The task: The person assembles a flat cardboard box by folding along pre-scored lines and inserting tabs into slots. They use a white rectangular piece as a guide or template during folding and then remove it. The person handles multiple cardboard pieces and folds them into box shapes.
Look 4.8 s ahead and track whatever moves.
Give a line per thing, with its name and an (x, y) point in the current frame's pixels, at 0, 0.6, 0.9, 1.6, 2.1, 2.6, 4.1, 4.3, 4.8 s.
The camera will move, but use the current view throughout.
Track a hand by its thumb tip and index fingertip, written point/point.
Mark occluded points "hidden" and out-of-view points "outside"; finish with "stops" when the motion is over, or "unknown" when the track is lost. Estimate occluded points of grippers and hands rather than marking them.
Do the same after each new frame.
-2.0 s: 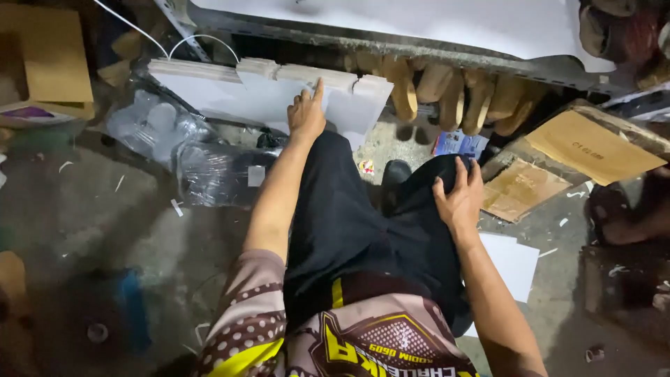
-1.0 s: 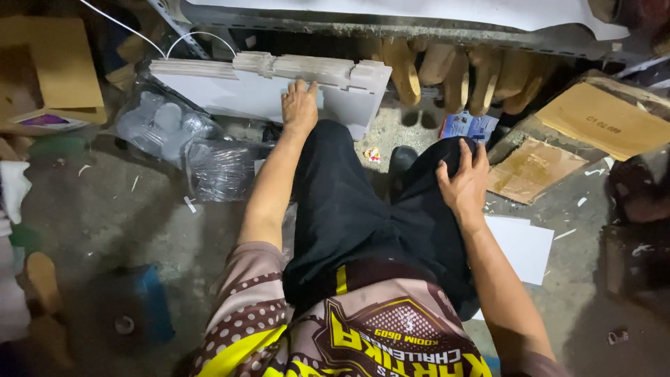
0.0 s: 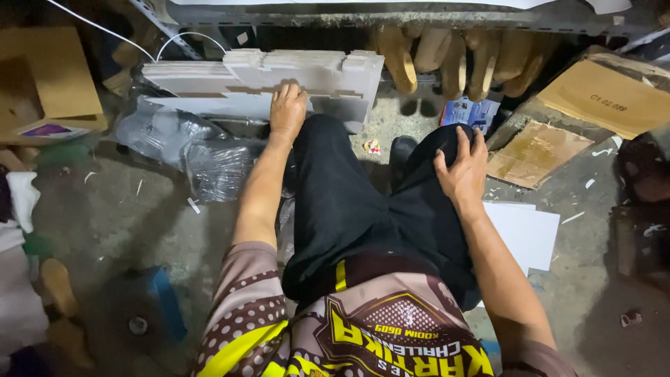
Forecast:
brown and white cardboard box blank: (260, 105) (256, 105) (255, 107) (255, 105) (259, 104) (262, 106) (349, 113) (387, 153) (390, 168)
left hand: (306, 95)/(303, 96) (302, 100)/(303, 94) (301, 99)/(302, 95) (299, 108)/(299, 95) (297, 111)/(299, 100) (299, 113)/(302, 104) (345, 121)/(352, 119) (405, 224)/(418, 218) (327, 255)/(318, 276)
right hand: (439, 152)/(460, 126) (439, 152)/(459, 126) (439, 153)/(460, 126) (415, 138)/(420, 116) (363, 118)/(356, 105) (364, 111)/(354, 96) (441, 116)/(449, 76) (501, 122)/(504, 95) (510, 142)/(499, 128)

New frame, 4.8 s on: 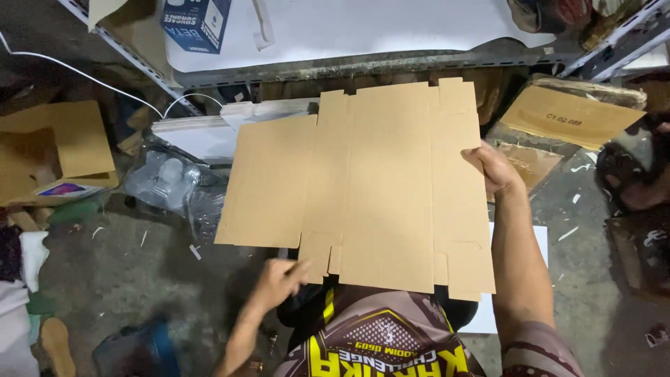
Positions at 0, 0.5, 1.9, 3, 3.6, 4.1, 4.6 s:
brown and white cardboard box blank: (366, 186) (356, 172) (369, 130) (369, 152) (372, 154) stops
left hand: (308, 263)/(302, 288) (265, 247)/(266, 244) (286, 140)/(286, 136) (406, 212)/(431, 199) (421, 222)/(437, 206) (450, 206)/(448, 206) (289, 179)/(285, 172)
right hand: (466, 151)/(457, 141) (470, 140)/(462, 119) (384, 210)/(381, 211) (459, 211)/(459, 208) (454, 211)/(452, 209) (455, 210)/(452, 207) (476, 209)/(478, 207)

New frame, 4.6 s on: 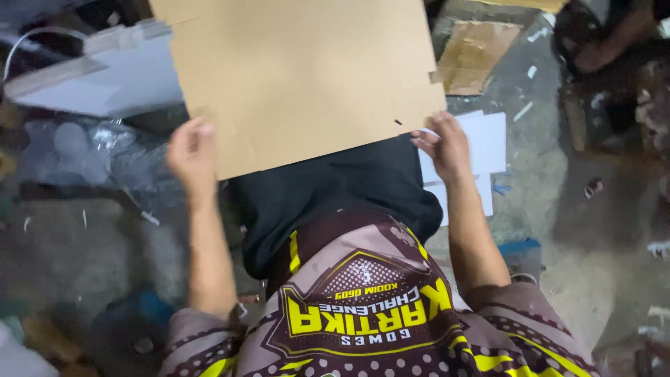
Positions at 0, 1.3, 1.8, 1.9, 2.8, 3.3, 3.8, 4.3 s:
left hand: (208, 129)/(200, 121) (225, 165)/(229, 173) (235, 161)/(241, 170) (235, 162)/(241, 170) (228, 158)/(239, 159) (232, 159)/(244, 161) (233, 160)/(244, 165) (229, 172)/(237, 172)
right hand: (434, 116)/(435, 112) (287, 159)/(265, 148) (289, 157)/(266, 147) (289, 159)/(266, 148) (251, 157)/(254, 150) (242, 160)/(244, 152) (252, 157)/(252, 155) (490, 94)/(481, 92)

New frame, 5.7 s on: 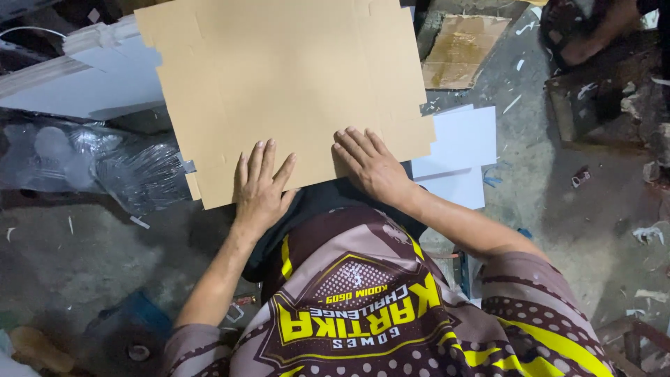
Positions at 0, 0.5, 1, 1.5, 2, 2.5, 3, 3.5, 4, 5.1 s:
brown and white cardboard box blank: (291, 89) (297, 75) (292, 51) (287, 55) (291, 56) (294, 52) (291, 54) (291, 60) (287, 56) (303, 43)
left hand: (296, 189)/(295, 156) (277, 185)/(287, 151) (267, 104)/(227, 96) (267, 99)/(231, 58) (268, 102)/(230, 59) (267, 100)/(232, 58) (304, 133)/(295, 85) (319, 113)/(327, 82) (245, 143)/(237, 104) (310, 119)/(304, 111)
right hand: (351, 172)/(336, 146) (347, 174)/(349, 151) (327, 88)/(322, 47) (321, 86)/(309, 48) (283, 175)/(275, 128) (366, 139)/(376, 96) (344, 99)/(347, 64) (344, 100)/(346, 64) (342, 100)/(344, 65) (448, 111)/(470, 83)

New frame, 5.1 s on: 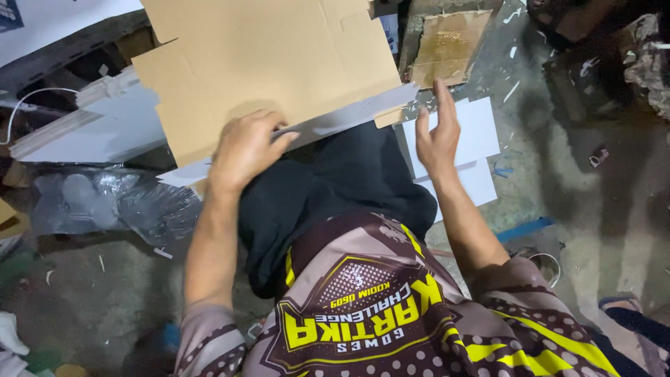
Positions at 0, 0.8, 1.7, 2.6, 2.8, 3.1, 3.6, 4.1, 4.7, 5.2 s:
brown and white cardboard box blank: (274, 68) (270, 78) (275, 79) stops
left hand: (292, 135)/(286, 129) (329, 128)/(328, 130) (340, 133)/(343, 132) (346, 132)/(336, 83) (346, 133)/(341, 113) (345, 130)/(341, 120) (345, 130)/(340, 128) stops
right hand: (424, 108)/(440, 79) (373, 133)/(377, 106) (362, 129)/(373, 100) (363, 130)/(356, 112) (363, 130)/(356, 108) (361, 134)/(353, 113) (367, 127)/(364, 110) (368, 121)/(367, 116) (362, 124)/(361, 118) (368, 128)/(372, 121)

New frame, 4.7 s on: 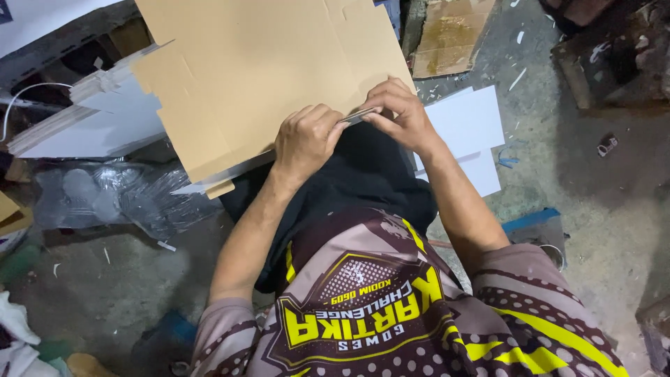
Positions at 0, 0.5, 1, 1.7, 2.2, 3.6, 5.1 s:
left hand: (344, 123)/(341, 122) (346, 123)/(342, 124) (347, 127)/(342, 118) (346, 126)/(331, 86) (344, 131)/(330, 129) (225, 200)/(208, 184) (241, 176)/(235, 172)
right hand: (361, 117)/(361, 110) (368, 120)/(372, 113) (379, 116)/(373, 103) (351, 108)/(337, 96) (353, 62)/(372, 80) (252, 159)/(256, 161) (255, 161)/(257, 159)

